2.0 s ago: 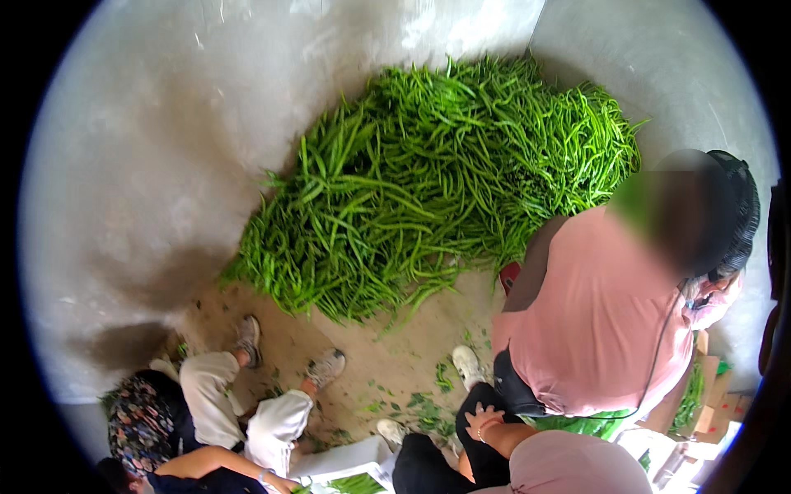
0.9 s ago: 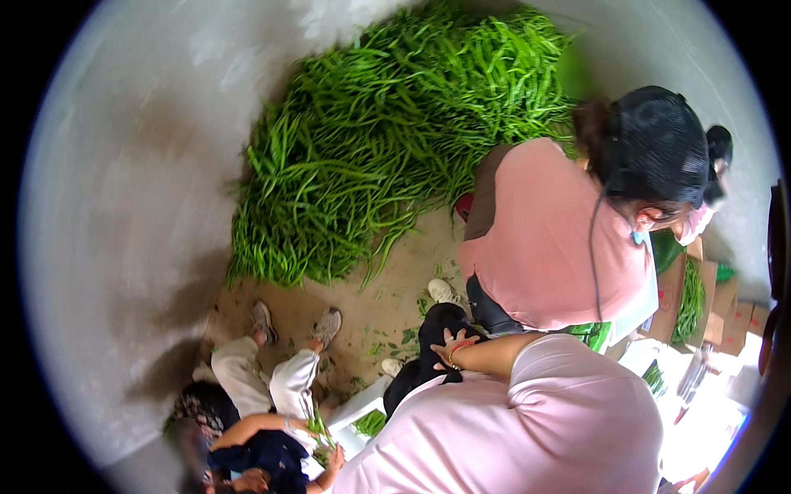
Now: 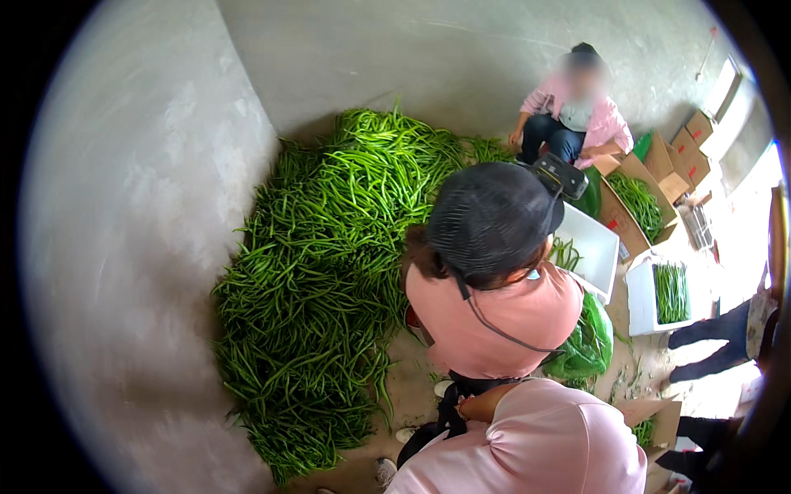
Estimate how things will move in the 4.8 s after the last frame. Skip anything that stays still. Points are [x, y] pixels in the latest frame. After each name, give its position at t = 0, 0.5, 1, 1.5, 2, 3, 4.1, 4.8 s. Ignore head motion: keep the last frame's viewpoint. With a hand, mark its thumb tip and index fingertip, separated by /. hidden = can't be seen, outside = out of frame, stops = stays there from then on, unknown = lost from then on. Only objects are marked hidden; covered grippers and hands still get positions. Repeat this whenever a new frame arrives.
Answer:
small bunch of green chili peppers: [246, 368] [246, 368] [246, 368] [246, 368] [247, 367] [269, 408] [272, 409] hidden
large bunch of green chili peppers: hidden hidden hidden hidden hidden hidden [236, 348] [249, 307]
left hand: [381, 445]/[369, 438] [397, 489]/[393, 484] [406, 481]/[406, 477] [314, 426]/[309, 429] [262, 387]/[235, 392] [281, 423]/[261, 429] [278, 416]/[268, 417] [234, 290]/[215, 296]
right hand: [449, 419]/[455, 400] [443, 427]/[444, 410] [417, 400]/[415, 388] [326, 368]/[324, 365] [268, 369]/[267, 367] [274, 413]/[272, 416] [310, 328]/[308, 325] [268, 302]/[275, 312]

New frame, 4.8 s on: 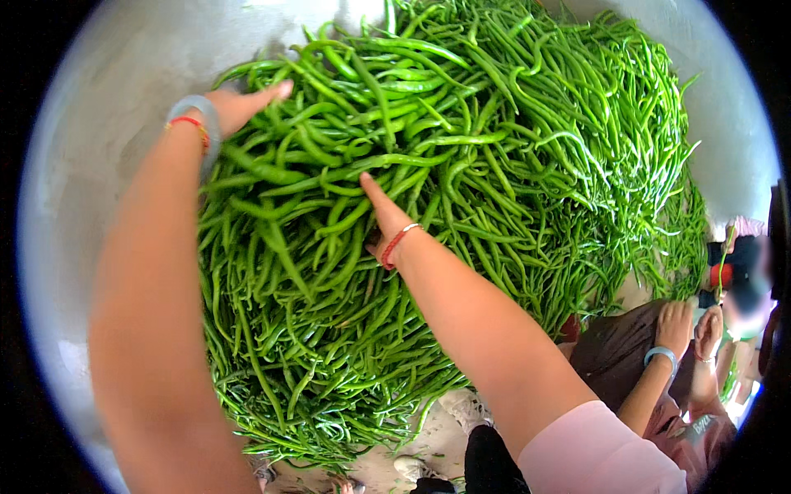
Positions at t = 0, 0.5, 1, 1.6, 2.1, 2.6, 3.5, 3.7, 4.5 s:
large bunch of green chili peppers: [309, 154] [287, 168] [308, 195] [325, 199] [342, 204] [351, 244] [391, 299] [393, 348] [362, 373]
left hand: [293, 93]/[234, 85] [255, 101]/[267, 130] [274, 165]/[281, 157] [297, 229]/[271, 180] [317, 256]/[283, 194] [369, 346]/[339, 295] [415, 460]/[399, 449] [417, 489]/[402, 484] outside/[402, 490]
right hand: [366, 176]/[361, 200] [367, 177]/[354, 207] [380, 183]/[338, 201] [380, 209]/[341, 221] [370, 227]/[334, 233] [403, 285]/[363, 282] [545, 124]/[544, 121] [486, 285]/[480, 282] [508, 461]/[502, 457]

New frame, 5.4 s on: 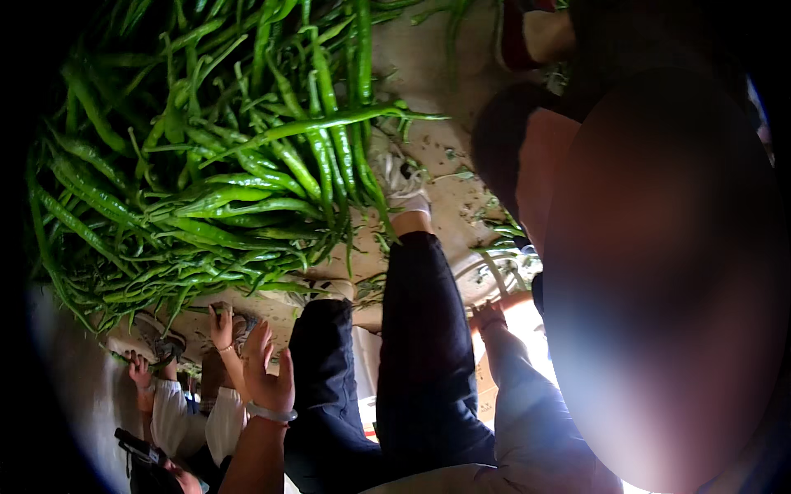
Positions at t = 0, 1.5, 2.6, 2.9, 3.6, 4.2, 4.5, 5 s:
white foam box with peppers: hidden outside [348, 389] [337, 379] stops
left hand: [288, 354]/[266, 327] outside [349, 408]/[333, 420] outside [246, 464]/[232, 455] [406, 386]/[409, 380] [416, 397]/[418, 390] [410, 390]/[409, 378]
right hand: [479, 317]/[478, 310] [191, 464]/[174, 451] [242, 273]/[232, 257] [237, 170]/[229, 160] [291, 271]/[287, 251] [252, 389]/[211, 381] [254, 368]/[222, 355] [257, 371]/[230, 357]

